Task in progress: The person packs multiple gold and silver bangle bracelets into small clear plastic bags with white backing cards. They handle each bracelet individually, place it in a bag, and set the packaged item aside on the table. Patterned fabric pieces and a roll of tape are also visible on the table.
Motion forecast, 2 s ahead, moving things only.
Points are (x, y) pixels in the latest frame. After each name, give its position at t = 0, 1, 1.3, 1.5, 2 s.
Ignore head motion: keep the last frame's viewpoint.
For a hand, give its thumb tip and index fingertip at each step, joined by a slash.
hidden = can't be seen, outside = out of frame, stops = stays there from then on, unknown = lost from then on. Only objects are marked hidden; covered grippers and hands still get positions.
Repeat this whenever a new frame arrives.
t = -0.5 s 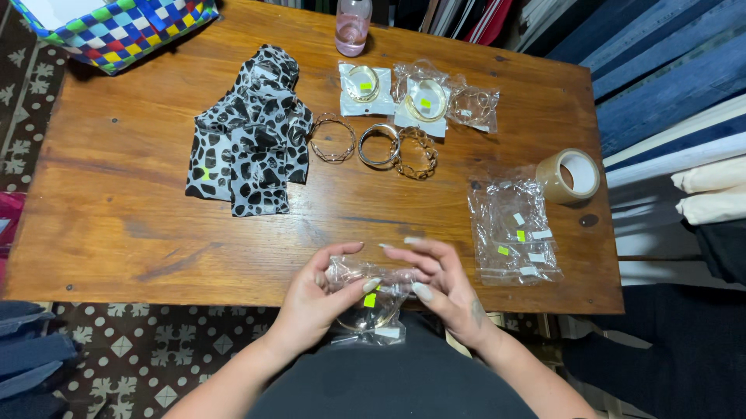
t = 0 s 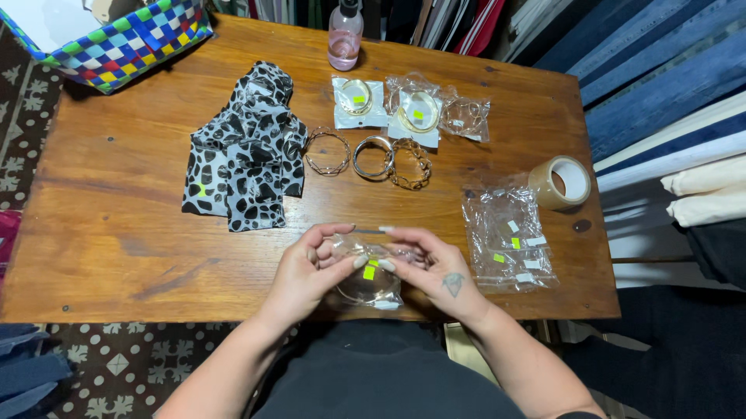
bagged gold bangle with green sticker: (369, 274) (329, 96) stops
empty clear plastic bag with white label: hidden hidden (498, 225) (508, 213) (389, 276)
left hand: (359, 261)/(349, 225) (349, 257)/(349, 243) (381, 268)/(381, 255) (395, 277)/(386, 240) (366, 225)/(370, 230)
right hand: (388, 265)/(384, 240) (414, 207)/(430, 184) (531, 234)/(542, 231) (535, 234)/(550, 222) (418, 283)/(426, 255)

